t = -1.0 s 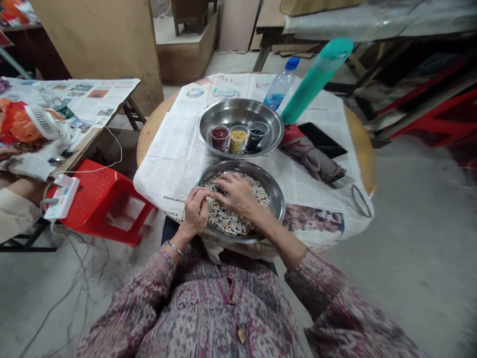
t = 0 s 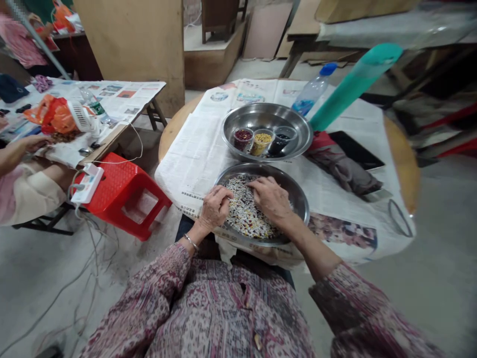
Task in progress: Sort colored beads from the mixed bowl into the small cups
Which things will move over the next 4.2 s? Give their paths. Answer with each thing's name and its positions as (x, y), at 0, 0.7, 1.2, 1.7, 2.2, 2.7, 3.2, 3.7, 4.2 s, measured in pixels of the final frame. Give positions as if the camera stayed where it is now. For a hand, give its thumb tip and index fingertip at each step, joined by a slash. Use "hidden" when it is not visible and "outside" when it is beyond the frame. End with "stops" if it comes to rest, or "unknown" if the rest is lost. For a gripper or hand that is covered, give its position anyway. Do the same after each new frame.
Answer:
right hand: (254, 190)/(246, 189) (250, 204)/(239, 200) (255, 192)/(248, 190) (252, 211)/(240, 209) (231, 194)/(230, 187) (273, 198)/(271, 194) (259, 216)/(248, 219) (254, 201)/(238, 196) (258, 197)/(251, 196)

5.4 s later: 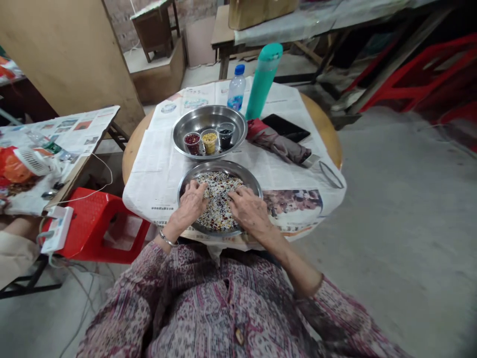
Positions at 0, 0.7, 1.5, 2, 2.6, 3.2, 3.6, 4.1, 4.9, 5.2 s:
left hand: (206, 198)/(209, 188) (224, 202)/(228, 198) (218, 219)/(222, 208) (220, 190)/(217, 176) (227, 222)/(235, 226) (216, 198)/(217, 185) (232, 200)/(237, 200) (216, 187)/(218, 189) (213, 185)/(216, 183) (238, 215)/(241, 203)
right hand: (231, 200)/(227, 198) (242, 200)/(229, 193) (241, 201)/(229, 194) (243, 200)/(231, 192) (244, 200)/(231, 192) (243, 201)/(232, 192) (247, 199)/(235, 190) stops

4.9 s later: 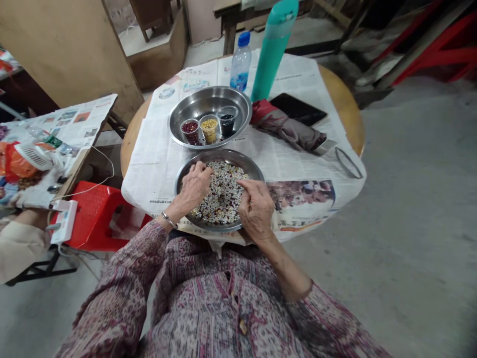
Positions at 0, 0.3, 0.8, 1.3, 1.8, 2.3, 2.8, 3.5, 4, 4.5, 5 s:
pile of mixed colored beads: (219, 193) (214, 183) (214, 194) (213, 194) (208, 191) (215, 195) (216, 194) (212, 193) stops
left hand: (211, 177)/(215, 174) (237, 209)/(241, 196) (201, 193)/(207, 192) (208, 200)/(209, 190) (211, 197)/(216, 198) (204, 176)/(213, 178) (205, 176)/(211, 177) (204, 179)/(211, 176) (211, 184)/(214, 184) (207, 133)/(209, 133) (200, 168)/(203, 169)
right hand: (247, 192)/(234, 182) (246, 192)/(234, 182) (230, 194)/(227, 190) (225, 197)/(228, 201) (226, 198)/(224, 198) stops

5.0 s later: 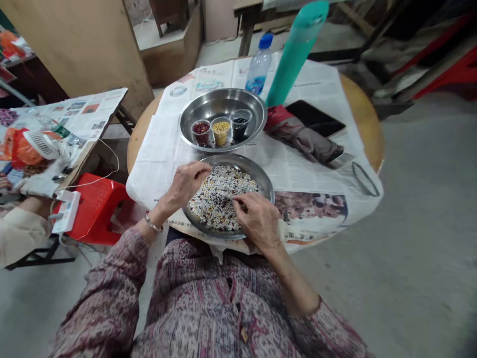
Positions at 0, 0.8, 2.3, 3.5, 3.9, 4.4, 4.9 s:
left hand: (208, 171)/(211, 172) (210, 210)/(215, 211) (209, 202)/(214, 202) (217, 120)/(219, 118) (207, 195)/(211, 196) (204, 196)/(209, 196) (200, 197)/(206, 197)
right hand: (235, 201)/(232, 202) (236, 201)/(232, 203) (235, 201)/(232, 203) (235, 200)/(232, 202) (235, 201)/(233, 203) (230, 206)/(227, 207) (218, 221)/(210, 217)

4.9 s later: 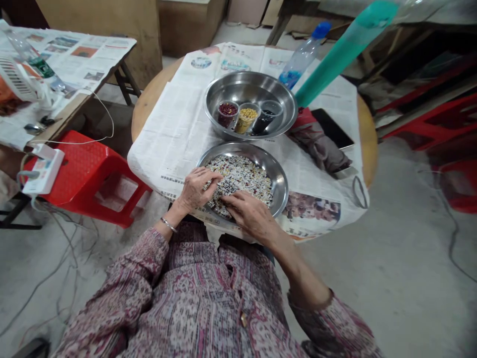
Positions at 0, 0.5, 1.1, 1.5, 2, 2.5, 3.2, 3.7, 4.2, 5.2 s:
right hand: (228, 206)/(219, 201) (226, 205)/(221, 206) (240, 199)/(234, 200) (236, 204)/(227, 204) (231, 206)/(225, 208) (231, 204)/(227, 208) (258, 112)/(251, 112) (262, 150)/(255, 148) (248, 191)/(241, 190) (248, 190)/(239, 187)

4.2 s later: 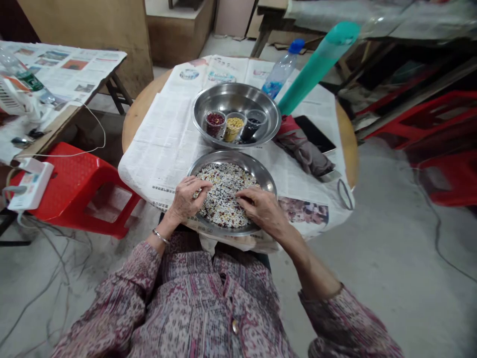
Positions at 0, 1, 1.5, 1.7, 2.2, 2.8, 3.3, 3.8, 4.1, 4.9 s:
right hand: (239, 199)/(232, 198) (239, 198)/(230, 195) (230, 202)/(222, 202) (230, 203)/(224, 203) (232, 196)/(227, 197) (228, 113)/(223, 108) (246, 195)/(242, 197) (240, 209)/(235, 206) (238, 210)/(234, 210) (239, 209)/(236, 213)

